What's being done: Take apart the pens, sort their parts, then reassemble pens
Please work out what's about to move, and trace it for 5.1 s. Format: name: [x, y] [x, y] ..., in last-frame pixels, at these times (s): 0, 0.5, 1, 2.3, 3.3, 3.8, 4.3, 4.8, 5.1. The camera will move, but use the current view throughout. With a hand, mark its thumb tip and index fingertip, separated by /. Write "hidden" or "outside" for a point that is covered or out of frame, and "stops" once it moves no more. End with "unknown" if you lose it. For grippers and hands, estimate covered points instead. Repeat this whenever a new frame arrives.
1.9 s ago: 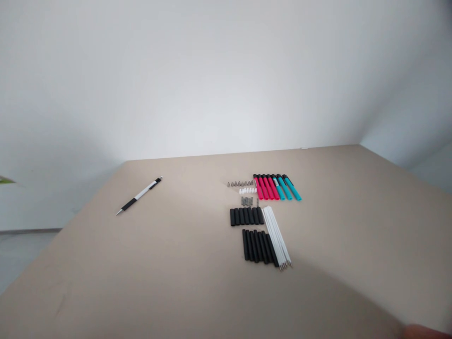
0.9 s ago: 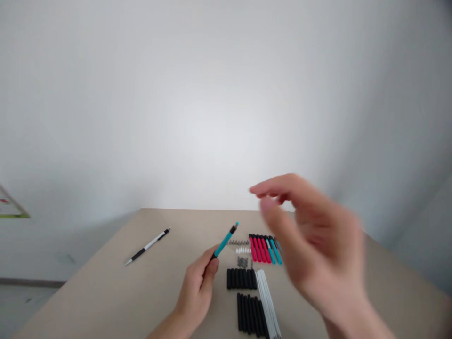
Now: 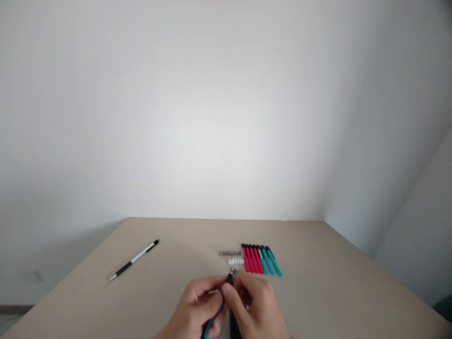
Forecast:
teal pen barrel: [209, 326] [220, 316] [219, 313] [220, 310] [215, 315] [210, 323] [211, 315] [209, 318] [205, 326]
black rubber pen grip: [229, 281] [232, 279] [231, 276] [231, 277] [234, 269] [237, 265] [231, 276] [230, 281] [233, 278]
black plastic pen tube: [229, 281] [230, 282] [229, 280] [230, 281] [232, 273] [235, 270] [229, 282] [226, 285] [226, 276]
white ink refill: hidden hidden hidden hidden [225, 290] [226, 288] [223, 279] [221, 277] [215, 269]
left hand: [224, 290]/[229, 283] [225, 287]/[228, 306] [226, 287]/[229, 302] [226, 285]/[231, 304] [225, 286]/[224, 309] [225, 293]/[226, 314] [224, 278]/[228, 297] [224, 278]/[224, 296] [218, 273]/[224, 292]
right hand: [224, 289]/[235, 305] [229, 280]/[232, 292] [229, 283]/[225, 267] [230, 287]/[229, 261] [235, 274]/[233, 258] [239, 270]/[236, 256] [232, 278]/[229, 270] [229, 282]/[229, 277] [234, 281]/[234, 279]

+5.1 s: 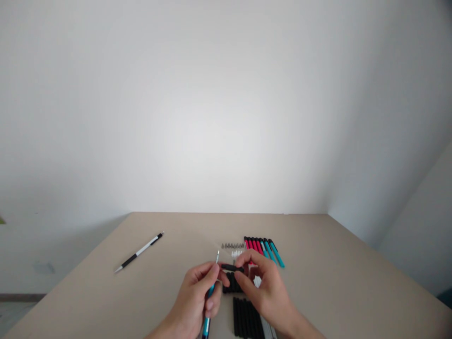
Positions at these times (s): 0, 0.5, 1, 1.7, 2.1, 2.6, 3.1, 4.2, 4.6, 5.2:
teal pen barrel: [208, 315] [207, 319] [209, 317] [202, 335] [201, 336] [199, 335] [195, 328] [200, 321] [201, 322] [197, 329]
black rubber pen grip: [235, 269] [236, 273] [237, 281] [238, 285] [239, 285] [238, 283] [250, 262] [240, 265] [229, 274] [221, 275]
black plastic pen tube: [228, 267] [229, 274] [228, 281] [225, 283] [224, 284] [223, 283] [216, 270] [220, 269] [223, 272] [209, 258]
white ink refill: [217, 261] [223, 269] [226, 269] [221, 267] [221, 269] [219, 267] [209, 258] [214, 261] [217, 263] hidden
left hand: [220, 264]/[226, 283] [226, 269]/[228, 293] [226, 270]/[225, 298] [221, 270]/[213, 301] [221, 268]/[212, 299] [219, 267]/[209, 297] [210, 258]/[204, 291] [218, 259]/[217, 291] [220, 263]/[218, 295] [206, 253]/[205, 286]
right hand: [236, 273]/[236, 270] [234, 275]/[230, 275] [226, 287]/[225, 286] [225, 289]/[225, 292] [225, 288]/[224, 289] [227, 284]/[225, 283] [245, 265]/[244, 267] [242, 252]/[240, 258] [234, 263]/[233, 267] [221, 276]/[217, 280]

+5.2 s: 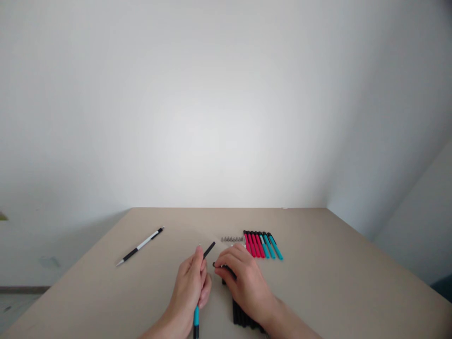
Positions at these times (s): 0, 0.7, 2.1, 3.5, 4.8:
teal pen barrel: [196, 318] [195, 319] [194, 333] [194, 333] outside
black plastic pen tube: [208, 251] [205, 250] [218, 259] [224, 284] [227, 311]
left hand: [204, 246]/[204, 278] [198, 246]/[200, 275] [211, 253]/[210, 282] [209, 253]/[213, 276] [218, 258]/[215, 283]
right hand: [219, 268]/[215, 272] [223, 285]/[212, 252] [223, 260]/[219, 258] [225, 274]/[226, 283] [246, 285]/[226, 283]

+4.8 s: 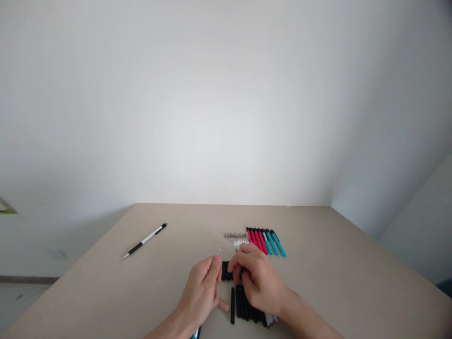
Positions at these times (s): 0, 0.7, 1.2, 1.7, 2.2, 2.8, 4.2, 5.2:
white ink refill: [219, 253] [223, 256] [223, 256] [222, 256] [222, 256] [221, 257] [231, 277] [232, 276]
small metal spring: hidden hidden hidden hidden hidden hidden [254, 235] [246, 253]
left hand: [223, 254]/[220, 278] [226, 258]/[223, 283] [225, 257]/[222, 283] [226, 257]/[221, 282] [226, 258]/[221, 283] [226, 258]/[221, 284] [235, 276]/[233, 303] [237, 277]/[232, 304]
right hand: [251, 281]/[231, 278] [250, 277]/[234, 281] [250, 277]/[237, 282] [251, 272]/[243, 280] [254, 273]/[245, 283] [257, 272]/[249, 281] [256, 235]/[252, 238] [252, 252]/[245, 256]

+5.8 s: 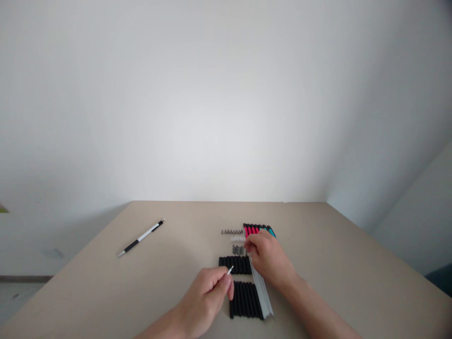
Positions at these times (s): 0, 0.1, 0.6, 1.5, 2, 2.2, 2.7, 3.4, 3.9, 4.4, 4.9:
white ink refill: [230, 271] [229, 271] [230, 270] [239, 255] [257, 287] [258, 284] [267, 268] [268, 284] [268, 285] [266, 285] [272, 307]
left hand: [235, 272]/[230, 299] [234, 272]/[230, 299] [235, 271]/[230, 299] [235, 271]/[231, 297] [236, 274]/[231, 297] [237, 275]/[231, 296] [237, 276]/[230, 302] [239, 277]/[230, 302] [239, 277]/[230, 302] [238, 276]/[231, 302] [225, 264]/[231, 259]
right hand: [256, 246]/[245, 251] [256, 247]/[246, 251] [245, 262]/[235, 265] [252, 230]/[252, 241] [237, 282]/[240, 281] [244, 278]/[239, 273] [259, 255]/[268, 261] [267, 271]/[272, 276] [268, 274]/[274, 280] [269, 277]/[276, 282] [231, 281]/[230, 282]

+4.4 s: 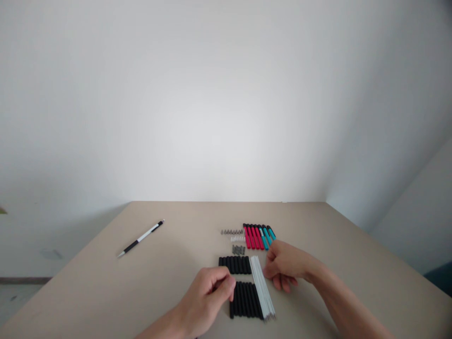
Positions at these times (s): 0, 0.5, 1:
white ink refill: [266, 285] [272, 307] [272, 307]
left hand: [238, 276]/[231, 302] [225, 264]/[230, 259] [211, 272]/[231, 253]
right hand: [269, 277]/[275, 281] [230, 281]/[230, 282] [218, 323]/[216, 320]

